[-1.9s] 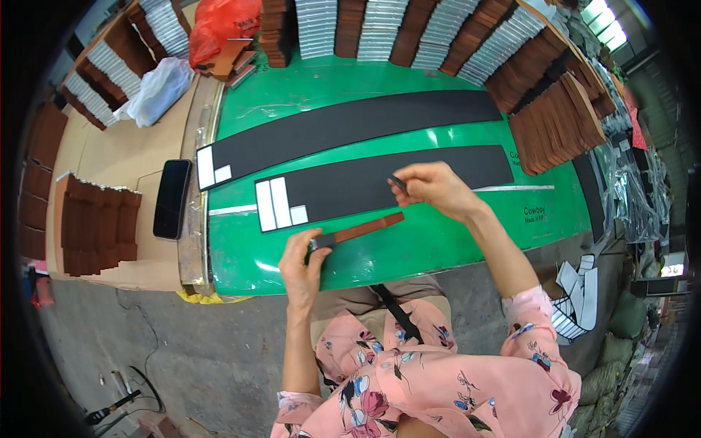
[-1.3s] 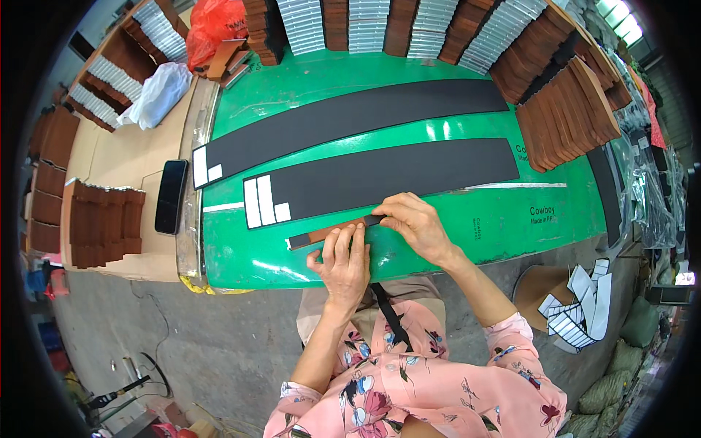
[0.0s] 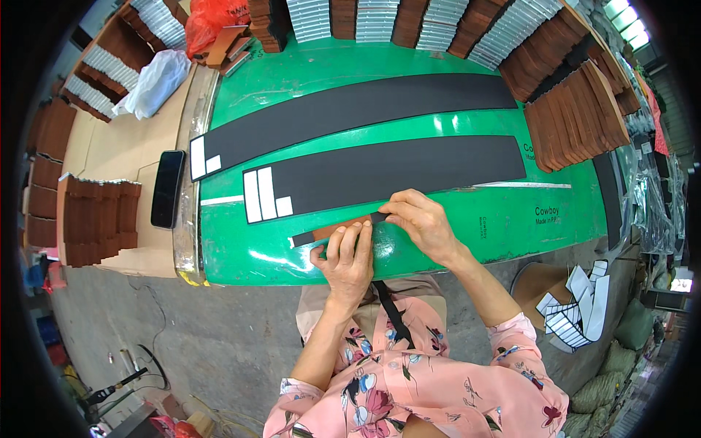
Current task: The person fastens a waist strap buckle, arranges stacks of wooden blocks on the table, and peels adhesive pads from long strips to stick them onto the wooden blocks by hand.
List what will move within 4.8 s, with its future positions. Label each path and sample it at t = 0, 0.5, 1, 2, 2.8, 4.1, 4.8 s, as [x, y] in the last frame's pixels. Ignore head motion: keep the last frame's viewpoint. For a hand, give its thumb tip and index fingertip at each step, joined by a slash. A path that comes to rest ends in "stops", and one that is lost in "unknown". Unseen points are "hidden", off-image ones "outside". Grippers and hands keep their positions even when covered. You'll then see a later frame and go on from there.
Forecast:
brown wooden block: [336, 229] [340, 227] [338, 230] [622, 94] hidden [607, 92] [607, 92]
brown wooden block: [61, 219] [61, 219] [61, 219] [61, 219] [61, 219] [338, 206] [353, 246]
left hand: [366, 240]/[367, 226] [368, 239]/[368, 221] [363, 238]/[372, 221] [358, 266]/[362, 247] [219, 253]/[209, 239] [338, 258]/[324, 235] [334, 246]/[327, 230]
right hand: [391, 219]/[386, 208] [394, 221]/[387, 203] [396, 225]/[384, 213] [637, 139]/[633, 133] unknown

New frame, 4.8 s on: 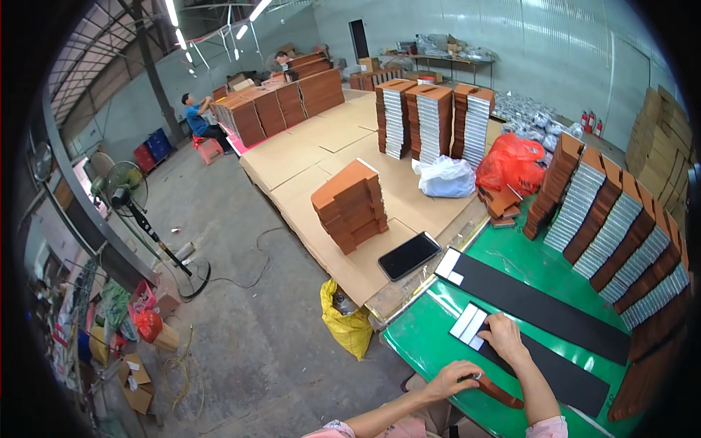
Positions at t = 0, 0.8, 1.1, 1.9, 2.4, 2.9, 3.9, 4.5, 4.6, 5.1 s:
black adhesive pad: hidden hidden hidden [501, 344] [488, 382] [480, 378] stops
right hand: [480, 337]/[489, 326] [485, 336]/[485, 332] [481, 332]/[485, 324] [511, 336]/[505, 337] [488, 388]/[494, 377] [483, 386]/[490, 377] [482, 385]/[488, 376] [487, 390]/[496, 377] stops

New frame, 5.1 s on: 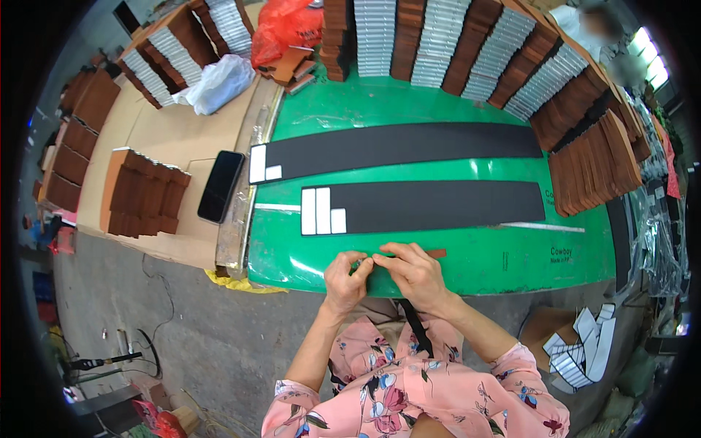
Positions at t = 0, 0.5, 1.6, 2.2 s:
small black adhesive pad: hidden hidden [294, 156] [447, 244]
left hand: [369, 265]/[372, 260] [377, 266]/[385, 257] [380, 266]/[387, 256] [366, 262]/[354, 243]
right hand: [392, 268]/[381, 255] [332, 185]/[329, 182] [294, 151]/[297, 156] [453, 245]/[447, 235]

